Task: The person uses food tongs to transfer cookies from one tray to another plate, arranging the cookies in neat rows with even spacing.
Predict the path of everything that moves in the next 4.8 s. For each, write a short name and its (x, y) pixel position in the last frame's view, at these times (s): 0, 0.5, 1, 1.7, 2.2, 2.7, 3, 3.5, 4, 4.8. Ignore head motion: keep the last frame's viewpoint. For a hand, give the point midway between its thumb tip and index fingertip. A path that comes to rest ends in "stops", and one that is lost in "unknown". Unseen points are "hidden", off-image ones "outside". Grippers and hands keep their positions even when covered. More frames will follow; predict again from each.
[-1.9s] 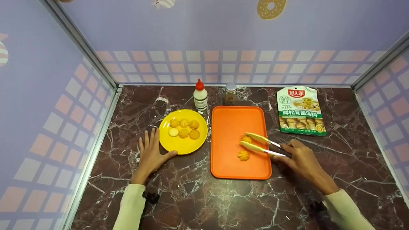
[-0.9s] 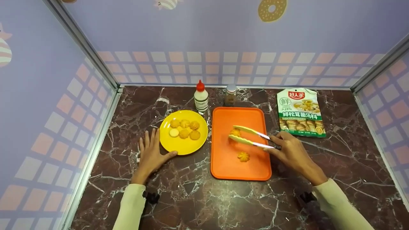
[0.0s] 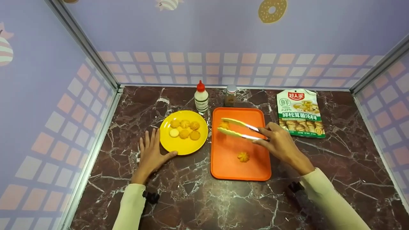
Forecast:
metal tongs with yellow tips: (244, 130) (235, 126) (224, 124) (214, 127) (206, 131) (200, 135) (197, 137) (193, 139) stops
golden flower-shaped cookie: (224, 126) (215, 121) (205, 121) (194, 125) (187, 129) (181, 134) (178, 137) (175, 140) stops
right hand: (252, 134) (243, 130) (232, 127) (220, 129) (213, 132) (207, 135) (203, 138) (201, 140) (198, 140) (202, 141)

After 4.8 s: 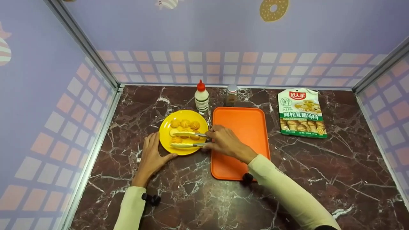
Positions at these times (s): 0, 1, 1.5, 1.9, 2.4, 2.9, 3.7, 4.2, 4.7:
metal tongs with yellow tips: (194, 140) (209, 135) (226, 132) (235, 131) (247, 135) (257, 138) (266, 153) (268, 158) (267, 159)
right hand: (203, 141) (216, 136) (233, 134) (242, 134) (255, 138) (266, 141) (277, 154) (278, 158) (275, 160)

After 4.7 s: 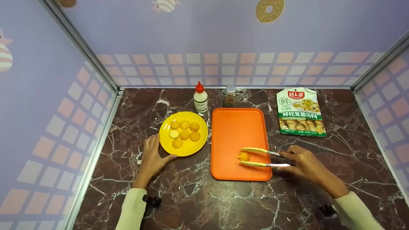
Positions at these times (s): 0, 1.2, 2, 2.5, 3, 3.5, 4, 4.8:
metal tongs with yellow tips: (267, 158) (263, 155) (257, 142) (249, 138) (239, 136) (232, 134) (225, 134) (214, 140)
golden flower-shaped cookie: (243, 157) (241, 153) (234, 140) (226, 136) (217, 134) (209, 132) (202, 133) (194, 141)
right hand: (275, 159) (271, 155) (265, 143) (257, 140) (248, 138) (240, 136) (233, 135) (221, 139)

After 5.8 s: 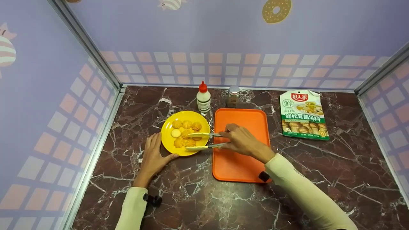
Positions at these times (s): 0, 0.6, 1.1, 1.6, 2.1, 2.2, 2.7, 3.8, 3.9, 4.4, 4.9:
metal tongs with yellow tips: (210, 141) (219, 137) (224, 136) (227, 134) (235, 131) (236, 130) (245, 128) (286, 128) (289, 129) (300, 135) (304, 139)
right hand: (217, 140) (226, 136) (231, 136) (235, 135) (241, 133) (243, 132) (251, 130) (288, 133) (290, 135) (302, 142) (305, 146)

